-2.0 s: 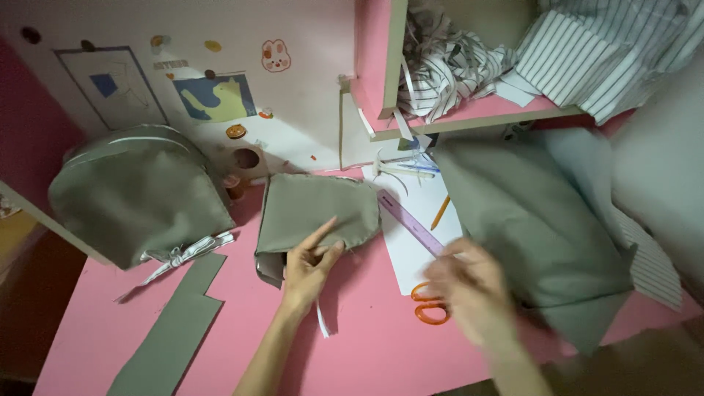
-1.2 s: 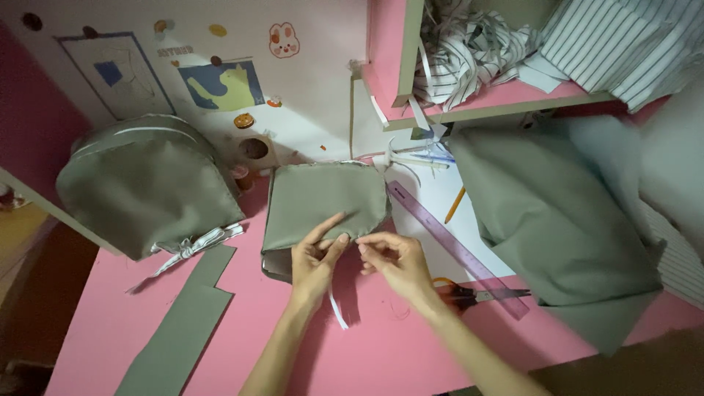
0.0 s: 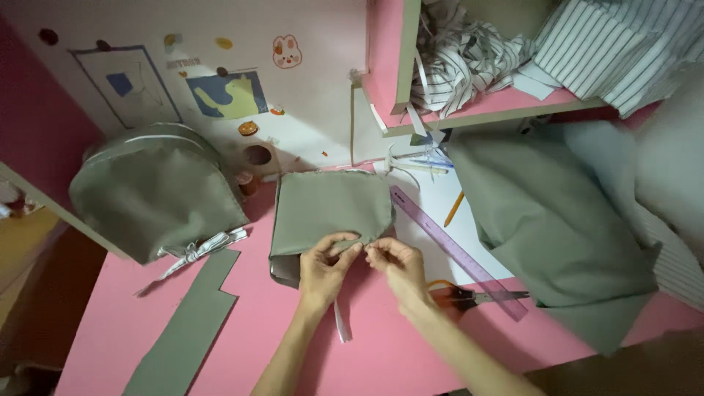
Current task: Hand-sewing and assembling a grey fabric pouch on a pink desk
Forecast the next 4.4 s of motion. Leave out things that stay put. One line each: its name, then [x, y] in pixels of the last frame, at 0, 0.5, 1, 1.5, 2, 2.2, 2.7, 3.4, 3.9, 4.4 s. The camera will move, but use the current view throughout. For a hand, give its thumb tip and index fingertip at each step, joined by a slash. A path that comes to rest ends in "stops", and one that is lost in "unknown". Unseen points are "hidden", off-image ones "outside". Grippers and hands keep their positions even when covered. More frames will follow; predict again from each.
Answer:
grey fabric pouch with open seam: [330, 216] [324, 213] [297, 206] [325, 210] stops
sewing needle with thread: [364, 246] [382, 280] [397, 296] [413, 313] [380, 220] [385, 213] [385, 213] [387, 209] [375, 215] [373, 220]
left hand: [360, 246]/[356, 238] [351, 249]/[347, 227] [323, 230]/[318, 219] [344, 241]/[345, 228] [353, 237]/[338, 217] [357, 252]/[341, 250] [357, 253]/[346, 248] [371, 247]/[359, 236] [333, 195]/[351, 222] [311, 214]/[315, 216]
right hand: [371, 249]/[368, 248] [385, 286]/[383, 284] [478, 381]/outside [425, 317]/[419, 299] [383, 220]/[379, 217] [392, 213]/[391, 211] [391, 215]/[388, 214] [392, 210]/[388, 211] [386, 215]/[379, 215] [382, 219]/[377, 220]

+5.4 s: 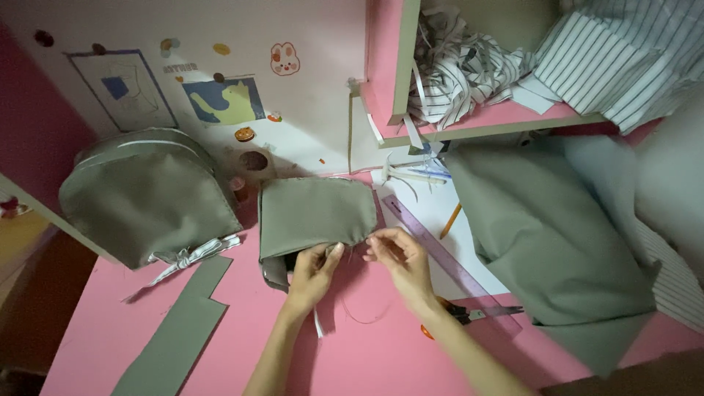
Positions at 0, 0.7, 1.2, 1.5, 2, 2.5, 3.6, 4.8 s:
sewing needle with thread: [367, 238] [355, 254] [352, 255] [351, 254] [353, 255] [351, 256] [358, 255] [360, 254]
left hand: [341, 244]/[334, 268] [343, 243]/[341, 269] [340, 240]/[338, 267] [339, 239]/[339, 264] [341, 240]/[342, 267] [344, 242]/[341, 271] [349, 245]/[326, 273] [354, 253]/[338, 279]
right hand: [375, 240]/[373, 236] [358, 257]/[358, 252] [354, 260]/[353, 258] [355, 260]/[352, 260] [356, 257]/[355, 256] [356, 255]/[357, 256] [364, 266]/[363, 273] [371, 267]/[361, 265]

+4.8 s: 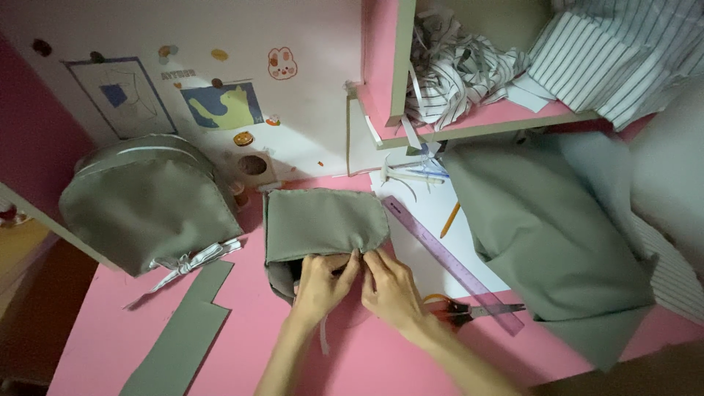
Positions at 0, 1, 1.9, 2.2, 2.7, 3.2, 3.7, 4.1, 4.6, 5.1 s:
sewing needle with thread: [361, 254] [358, 263] [355, 259] [355, 261] [353, 261] [353, 256] [355, 259] [355, 261] [353, 241] [345, 245]
left hand: [356, 252]/[340, 280] [350, 256]/[353, 269] [350, 255]/[342, 278] [348, 259]/[344, 277] [347, 260]/[348, 276] [351, 257]/[356, 272] [345, 260]/[348, 267] [350, 267]/[348, 269] [352, 254]/[351, 253] [342, 248]/[332, 272]
right hand: [372, 267]/[363, 265] [364, 275]/[360, 268] [356, 260]/[357, 253] [357, 262]/[363, 262] [363, 262]/[365, 263] [361, 262]/[361, 260] [365, 264]/[367, 270] [369, 269]/[364, 270] [355, 241]/[353, 238] [349, 243]/[348, 249]

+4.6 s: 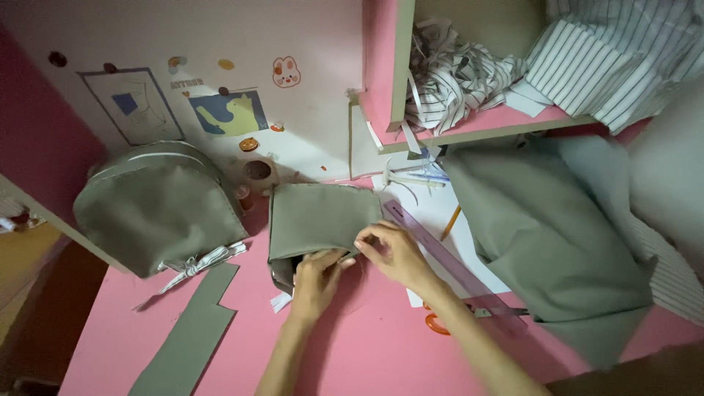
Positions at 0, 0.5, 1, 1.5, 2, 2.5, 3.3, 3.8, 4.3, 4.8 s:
sewing needle with thread: [355, 244] [348, 248] [354, 252] [351, 266] [353, 269] [353, 267] [349, 246] [345, 249] [353, 245] [343, 250]
left hand: [355, 256]/[353, 256] [345, 251]/[335, 275] [349, 252]/[332, 279] [346, 275]/[345, 286] [347, 274]/[335, 294] [352, 279]/[339, 294] [345, 253]/[334, 281] stops
right hand: [357, 244]/[356, 241] [352, 246]/[351, 252] [357, 255]/[356, 255] [355, 271]/[354, 264] [356, 267]/[358, 270] [354, 266]/[356, 266] [354, 241]/[352, 245] [354, 249]/[346, 255] [353, 246]/[355, 243] [356, 251]/[346, 251]

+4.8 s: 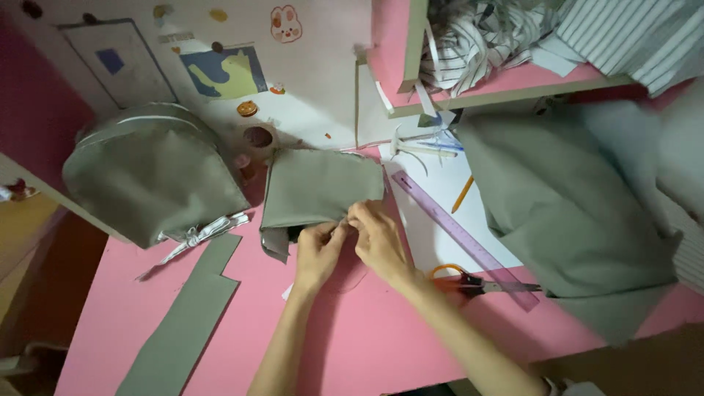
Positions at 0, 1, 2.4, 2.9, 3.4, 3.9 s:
sewing needle with thread: [348, 220] [357, 228] [361, 236] [353, 234] stops
left hand: [344, 223]/[338, 247] [346, 242]/[348, 237] [332, 265]/[342, 254] [329, 254]/[340, 244] [326, 254]/[342, 243] [328, 261]/[340, 248]
right hand: [362, 221]/[351, 220] [363, 230]/[359, 228] [364, 237]/[363, 240] [354, 235]/[355, 236] stops

